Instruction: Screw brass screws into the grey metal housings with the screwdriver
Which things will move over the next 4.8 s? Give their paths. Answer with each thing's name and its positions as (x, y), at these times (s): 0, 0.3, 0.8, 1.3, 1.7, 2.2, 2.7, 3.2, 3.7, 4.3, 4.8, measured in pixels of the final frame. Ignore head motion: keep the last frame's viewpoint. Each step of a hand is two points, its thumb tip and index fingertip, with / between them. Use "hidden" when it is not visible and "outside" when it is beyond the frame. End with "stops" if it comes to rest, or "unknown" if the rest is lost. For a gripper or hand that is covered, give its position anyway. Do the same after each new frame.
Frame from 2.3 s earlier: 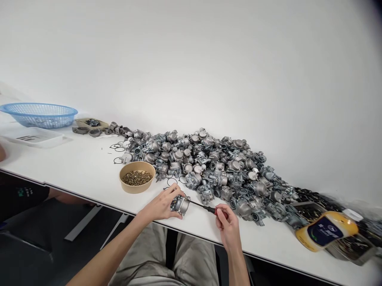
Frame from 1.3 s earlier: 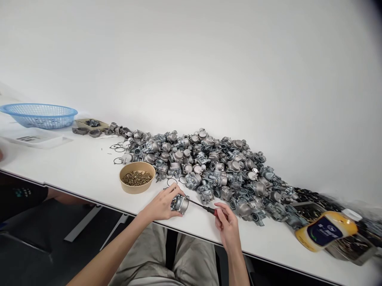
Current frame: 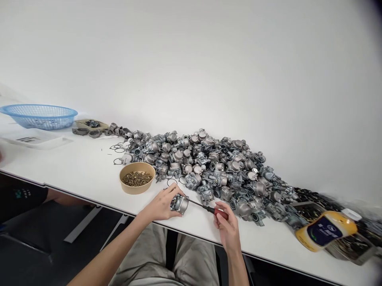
grey metal housing: (180, 204) (180, 204) (180, 203) (179, 203) (179, 203) (179, 204) (179, 204) (179, 204) (179, 205) (180, 204) (173, 188)
left hand: (181, 215)/(183, 197) (181, 215)/(183, 197) (181, 214)/(183, 197) (181, 214)/(182, 197) (180, 214)/(183, 197) (180, 215)/(182, 197) (179, 214)/(183, 197) (179, 214)/(183, 197) (180, 214)/(183, 197) (179, 212)/(183, 195) (177, 194)/(174, 181)
right hand: (218, 210)/(217, 204) (219, 210)/(216, 202) (217, 209)/(214, 203) (218, 208)/(213, 208) (217, 209)/(213, 210) (217, 209)/(211, 212) (215, 212)/(210, 211) (214, 210)/(210, 215) (212, 214)/(209, 218) (212, 211)/(210, 218) (212, 211)/(213, 208)

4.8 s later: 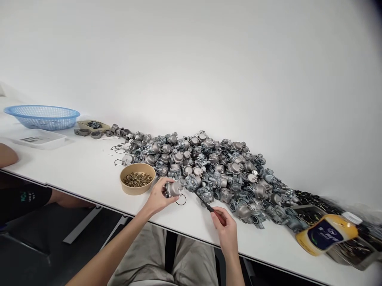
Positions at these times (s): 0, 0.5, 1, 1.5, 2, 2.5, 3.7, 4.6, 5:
grey metal housing: (173, 189) (175, 189) (183, 185) (173, 182) (173, 184) (182, 190) stops
red-handled screwdriver: (211, 209) (205, 210) (209, 212) (204, 211) (211, 217) stops
black rubber O-ring: (181, 199) (181, 199) (181, 199) (181, 199) (184, 196) (195, 198) (191, 199) (182, 207) (182, 207)
left hand: (177, 195)/(174, 182) (179, 196)/(176, 182) (189, 191)/(183, 181) (180, 185)/(172, 177) (179, 188)/(172, 179) (188, 194)/(182, 183) (181, 187)/(178, 183) (180, 202)/(179, 206) (180, 202)/(180, 206)
right hand: (212, 213)/(213, 210) (207, 213)/(208, 210) (209, 213)/(210, 211) (205, 212)/(203, 209) (188, 201)/(186, 202) (197, 197)/(196, 200) (195, 198)/(194, 201) (188, 203)/(188, 205) (186, 205)/(185, 204)

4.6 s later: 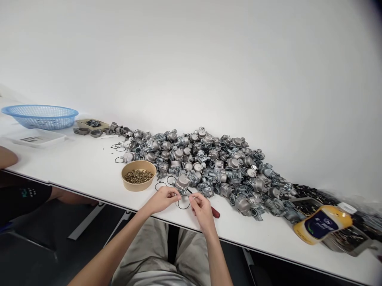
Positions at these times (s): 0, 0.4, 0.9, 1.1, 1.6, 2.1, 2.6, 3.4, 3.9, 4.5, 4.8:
left hand: (182, 197)/(180, 201) (182, 197)/(182, 201) (183, 203)/(183, 205) (182, 205)/(183, 205) (182, 202)/(183, 203) (184, 201)/(185, 200) (185, 201)/(185, 203) (183, 200)/(184, 203) (184, 202)/(185, 208) (183, 203)/(184, 207) (184, 201)/(184, 205)
right hand: (189, 198)/(189, 200) (187, 200)/(187, 199) (183, 205)/(185, 205) stops

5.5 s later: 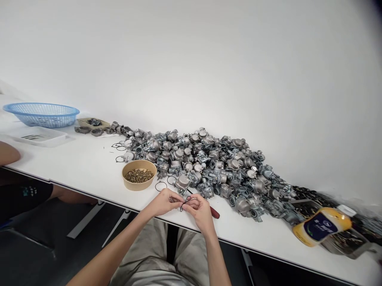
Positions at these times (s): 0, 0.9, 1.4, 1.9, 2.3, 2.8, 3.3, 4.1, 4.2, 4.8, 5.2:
left hand: (183, 204)/(186, 204) (185, 200)/(184, 203) (184, 198)/(183, 198) (184, 199)/(183, 198) (183, 201)/(183, 200) (182, 196)/(181, 197) (184, 202)/(182, 199) (185, 204)/(186, 200) (185, 204)/(186, 200) (184, 201)/(185, 197) (183, 201)/(184, 199)

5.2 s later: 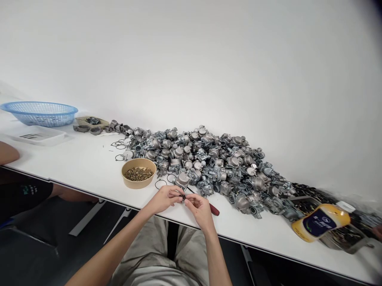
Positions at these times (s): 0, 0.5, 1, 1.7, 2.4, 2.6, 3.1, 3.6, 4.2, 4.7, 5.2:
left hand: (183, 199)/(184, 197) (183, 201)/(184, 196) (183, 200)/(183, 197) (183, 202)/(183, 196) (184, 204)/(184, 199) (184, 204)/(184, 201) (184, 203)/(183, 196) (184, 203)/(183, 201) (184, 207)/(183, 206) (183, 209)/(183, 208) (183, 208)/(183, 209)

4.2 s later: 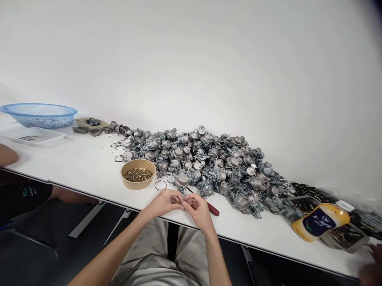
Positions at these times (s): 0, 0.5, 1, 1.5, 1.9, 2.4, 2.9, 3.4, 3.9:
left hand: (184, 208)/(183, 206) (183, 209)/(183, 208) (182, 209)/(183, 209) (184, 207)/(184, 204) stops

